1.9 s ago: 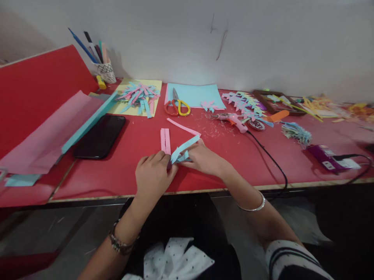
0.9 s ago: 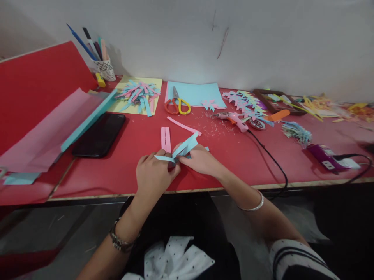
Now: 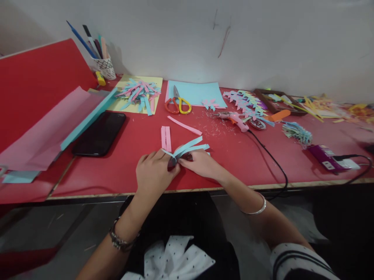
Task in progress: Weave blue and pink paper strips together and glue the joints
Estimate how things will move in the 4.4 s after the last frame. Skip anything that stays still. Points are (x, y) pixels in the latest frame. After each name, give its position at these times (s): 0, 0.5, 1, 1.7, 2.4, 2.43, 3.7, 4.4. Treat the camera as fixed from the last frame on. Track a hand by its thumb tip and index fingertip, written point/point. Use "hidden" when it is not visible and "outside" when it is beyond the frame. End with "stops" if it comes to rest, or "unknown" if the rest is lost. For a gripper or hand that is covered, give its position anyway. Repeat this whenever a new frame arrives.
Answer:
bunch of blue paper strips: (186, 149) (186, 150) (186, 149) (183, 153) (182, 154) (182, 154) (175, 148) (171, 147)
left hand: (173, 161)/(171, 163) (175, 161)/(170, 160) (174, 160)/(170, 161) (171, 156)/(167, 160) (169, 154)/(167, 159) (169, 154)/(166, 159) (164, 155)/(164, 153) (163, 154)/(163, 152)
right hand: (178, 159)/(173, 160) (181, 161)/(174, 163) (179, 158)/(172, 161) (190, 157)/(185, 150) (197, 157)/(185, 151) (196, 156)/(185, 150) (182, 143)/(175, 139) (180, 138)/(173, 134)

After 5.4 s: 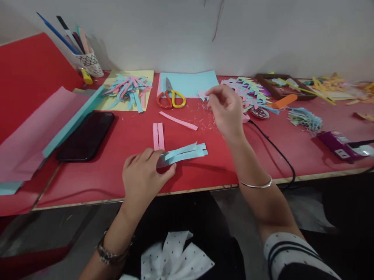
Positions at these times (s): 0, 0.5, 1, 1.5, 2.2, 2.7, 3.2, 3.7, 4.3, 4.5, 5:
bunch of blue paper strips: (183, 153) (177, 157) (175, 157) (175, 156) (177, 156) (180, 153) (178, 152) (180, 150) stops
left hand: (171, 162)/(164, 154) (161, 161)/(162, 154) (157, 162)/(162, 157) (157, 162)/(161, 160) (161, 158)/(165, 153) (160, 157)/(162, 163) (167, 159)/(166, 158) (172, 160)/(167, 155) (164, 160)/(165, 158) (163, 159)/(165, 155) (165, 159)/(164, 158)
right hand: (209, 96)/(200, 96) (178, 151)/(173, 155) (183, 157)/(179, 156) (185, 147)/(182, 151) (183, 151)/(175, 146) (191, 154)/(192, 145) (178, 150)/(173, 154) (180, 159)/(170, 156) (178, 155)/(164, 153) (182, 154)/(175, 150) (185, 143)/(181, 151)

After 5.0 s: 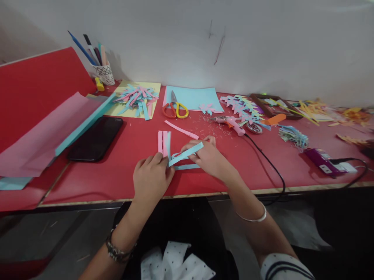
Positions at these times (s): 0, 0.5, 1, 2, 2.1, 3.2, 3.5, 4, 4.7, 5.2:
bunch of blue paper strips: (184, 156) (178, 156) (180, 156) (170, 154) (169, 154) (175, 158) (175, 158) (178, 151) (187, 162) (183, 162)
long pink paper strip: (181, 130) (181, 130) (182, 130) (186, 147) (182, 155) (176, 183) stops
left hand: (168, 165)/(167, 164) (172, 159)/(164, 164) (168, 158)/(162, 164) (163, 154)/(158, 168) (163, 155)/(159, 168) (165, 152)/(158, 168) (166, 154)/(159, 167) (175, 157)/(164, 159) (169, 164)/(168, 157) (170, 167)/(168, 158)
right hand: (188, 150)/(183, 158) (173, 155)/(167, 161) (193, 137)/(192, 134) (187, 162)/(186, 165) (184, 169)/(181, 172) (185, 182)/(169, 179) (180, 171)/(175, 160) (174, 162)/(166, 159) (202, 155)/(195, 152) (191, 160)/(186, 160)

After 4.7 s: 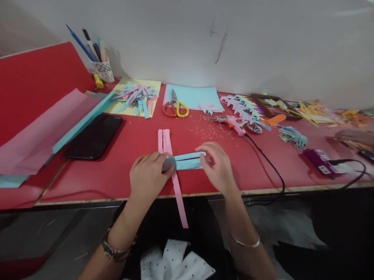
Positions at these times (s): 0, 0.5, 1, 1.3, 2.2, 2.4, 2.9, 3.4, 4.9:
long pink paper strip: (176, 183) (176, 183) (176, 183) (176, 183) (171, 183) (171, 183) (171, 200) (174, 156) (175, 152)
left hand: (169, 163)/(168, 156) (170, 166)/(168, 157) (170, 160)/(167, 159) (167, 158)/(165, 162) (164, 157)/(163, 157) (162, 156)/(161, 161) stops
right hand: (202, 154)/(195, 152) (191, 159)/(186, 159) (176, 151)/(168, 148) (184, 143)/(181, 142) (173, 176)/(168, 175) (175, 205)/(167, 179) (173, 199)/(169, 201) (173, 163)/(178, 164) (172, 174)/(174, 172)

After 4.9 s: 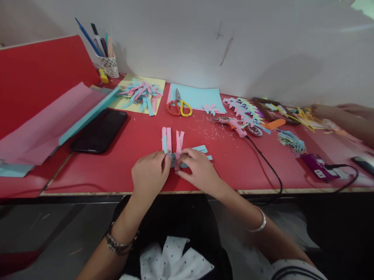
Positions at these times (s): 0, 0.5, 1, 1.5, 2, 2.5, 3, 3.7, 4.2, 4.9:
long pink paper strip: (179, 150) (178, 150) (176, 146) (175, 146) (175, 146) (176, 146) (175, 147) (175, 144) (174, 142) (177, 144)
left hand: (166, 155)/(164, 157) (167, 155)/(164, 158) (167, 156)/(164, 158) (167, 155)/(164, 160) (167, 156)/(164, 158) (167, 155)/(165, 158) (167, 156)/(165, 156) (166, 164)/(168, 164) (168, 175)/(172, 167) (170, 178)/(175, 168)
right hand: (176, 172)/(177, 169) (173, 168)/(178, 159) (176, 169)/(176, 165) (177, 167)/(177, 164) (180, 168)/(178, 165) (179, 170)/(184, 165) (177, 167)/(184, 163) (176, 161)/(179, 154) (173, 168)/(173, 163) (175, 153)/(177, 153)

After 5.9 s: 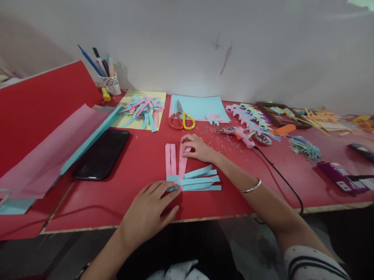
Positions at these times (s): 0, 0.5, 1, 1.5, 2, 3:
left hand: (173, 202)/(181, 191) (172, 201)/(181, 191) (170, 202)/(181, 192) (170, 199)/(182, 190) (174, 190)/(180, 183) (178, 188)/(179, 174)
right hand: (180, 155)/(184, 155) (180, 152)/(177, 148) (178, 149)/(176, 148) (188, 139)/(183, 133) (187, 186)/(185, 180) (211, 175)/(212, 179)

